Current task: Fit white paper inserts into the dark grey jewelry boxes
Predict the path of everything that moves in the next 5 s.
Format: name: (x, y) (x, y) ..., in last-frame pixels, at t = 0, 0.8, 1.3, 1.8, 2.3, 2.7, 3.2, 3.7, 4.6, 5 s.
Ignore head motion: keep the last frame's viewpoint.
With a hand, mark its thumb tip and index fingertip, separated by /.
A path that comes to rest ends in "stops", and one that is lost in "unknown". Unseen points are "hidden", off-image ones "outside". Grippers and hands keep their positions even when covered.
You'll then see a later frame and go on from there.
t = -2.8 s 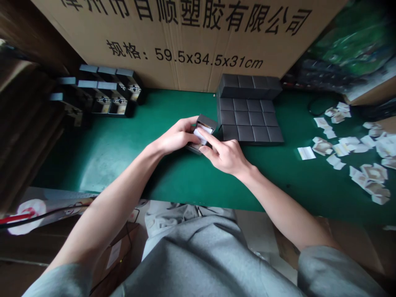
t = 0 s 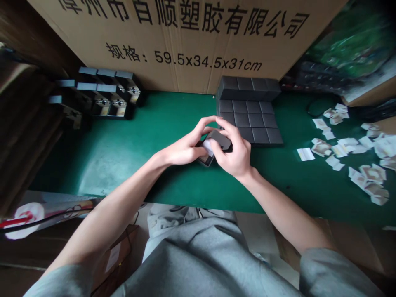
dark grey jewelry box: (213, 147) (209, 135) (211, 127) (208, 128) (210, 129) (211, 127) (211, 130) (211, 130) (210, 132) (210, 136)
left hand: (206, 155)/(223, 121) (203, 136)/(217, 126) (203, 130)/(213, 117) (203, 131)/(209, 118) (201, 133)/(210, 118) (201, 130)/(211, 116) (201, 133)/(208, 119) (201, 131)/(204, 116) (203, 131)/(204, 117) (204, 132)/(206, 125)
right hand: (213, 140)/(215, 120) (220, 134)/(208, 120) (227, 129)/(211, 117) (223, 130)/(210, 121) (223, 131)/(211, 121) (223, 131)/(213, 115) (220, 134)/(214, 116) (221, 134)/(216, 117) (221, 136)/(212, 120) (221, 138)/(212, 123)

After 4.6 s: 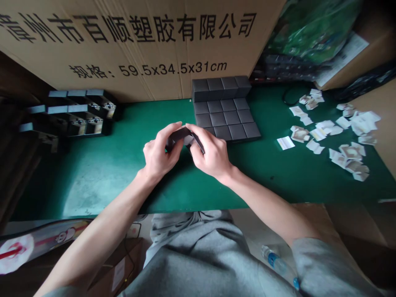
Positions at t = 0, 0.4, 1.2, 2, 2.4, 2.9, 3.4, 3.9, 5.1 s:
left hand: (178, 138)/(176, 125) (180, 139)/(182, 132) (179, 140)/(181, 132) (178, 143)/(188, 131) (177, 142)/(185, 130) (177, 142)/(184, 130) (177, 143)/(181, 127) (178, 142)/(182, 129) (178, 141)/(183, 132)

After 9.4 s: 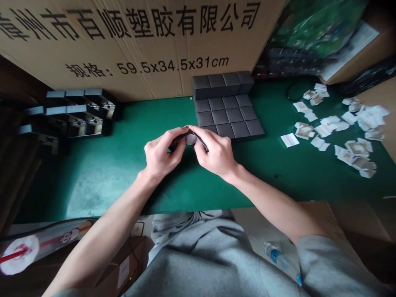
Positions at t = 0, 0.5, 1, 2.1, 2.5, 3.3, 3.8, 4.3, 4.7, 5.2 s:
dark grey jewelry box: (189, 139) (189, 140) (189, 139) (189, 138) (190, 139) (184, 128) (172, 127) (173, 129) stops
white paper insert: (304, 131) (304, 131) (304, 131) (304, 131) (304, 131) (304, 131) (304, 131) (304, 131) (304, 130) (264, 102)
left hand: (180, 138)/(187, 132) (180, 141)/(187, 132) (180, 138)/(186, 131) (181, 142)/(186, 131) (182, 141)/(187, 132) (183, 132)/(175, 119) (183, 127)/(179, 122) (174, 121)/(177, 121) (172, 119)/(179, 123) (172, 118)/(179, 122)
right hand: (200, 138)/(188, 128) (202, 137)/(188, 127) (199, 140)/(187, 128) (200, 140)/(187, 126) (201, 140)/(187, 125) (200, 133)/(195, 107) (203, 132)/(188, 121) (253, 109)/(239, 108) (309, 131)/(300, 125) (266, 105)/(266, 102)

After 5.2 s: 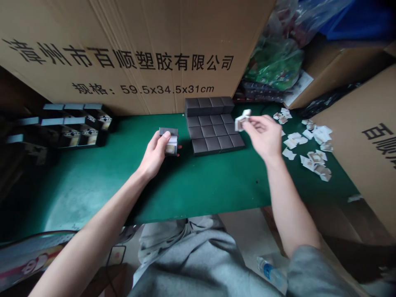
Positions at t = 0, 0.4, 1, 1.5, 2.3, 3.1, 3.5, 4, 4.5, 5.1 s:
dark grey jewelry box: (170, 142) (166, 140) (170, 141) (171, 142) (172, 141) (172, 138) (177, 139) (182, 139) (186, 142) (185, 142)
white paper insert: (243, 121) (190, 138) (192, 138) (194, 138) (192, 148) (192, 140) (189, 146) (188, 146) stops
left hand: (168, 131)/(174, 135) (164, 129)/(172, 134) (160, 125)/(176, 132) (163, 126)/(179, 133) (162, 126)/(179, 135) (161, 127)/(176, 129) (171, 139)/(175, 130) (179, 145)/(180, 130) (182, 148)/(183, 135) (180, 144)/(183, 136)
right hand: (245, 124)/(245, 121) (194, 144)/(193, 141) (194, 143)/(196, 144) (191, 145)/(195, 136) (193, 150)/(193, 151) (190, 148)/(194, 142) (188, 152)/(190, 139) (189, 151)/(186, 140) (187, 153)/(186, 142) (186, 153)/(182, 142)

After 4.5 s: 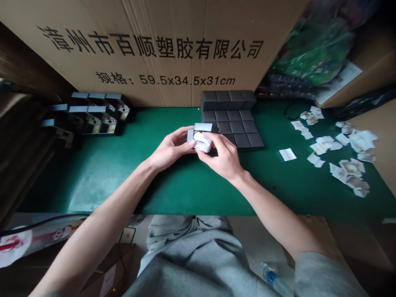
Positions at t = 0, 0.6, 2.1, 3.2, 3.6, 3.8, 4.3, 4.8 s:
white paper insert: (202, 143) (200, 143) (197, 146) (191, 142) (191, 141) (191, 141) (194, 143) (195, 143)
left hand: (195, 142)/(197, 129) (193, 138)/(197, 130) (196, 141)/(197, 140) (201, 153)/(196, 135) (199, 151)/(197, 131) (199, 151)/(197, 133) (198, 154)/(198, 128) (199, 152)/(199, 128)
right hand: (200, 148)/(200, 136) (199, 148)/(196, 136) (196, 153)/(191, 139) (203, 144)/(199, 143) (202, 145)/(199, 140) (203, 145)/(198, 136) (201, 150)/(197, 141) (200, 152)/(198, 142)

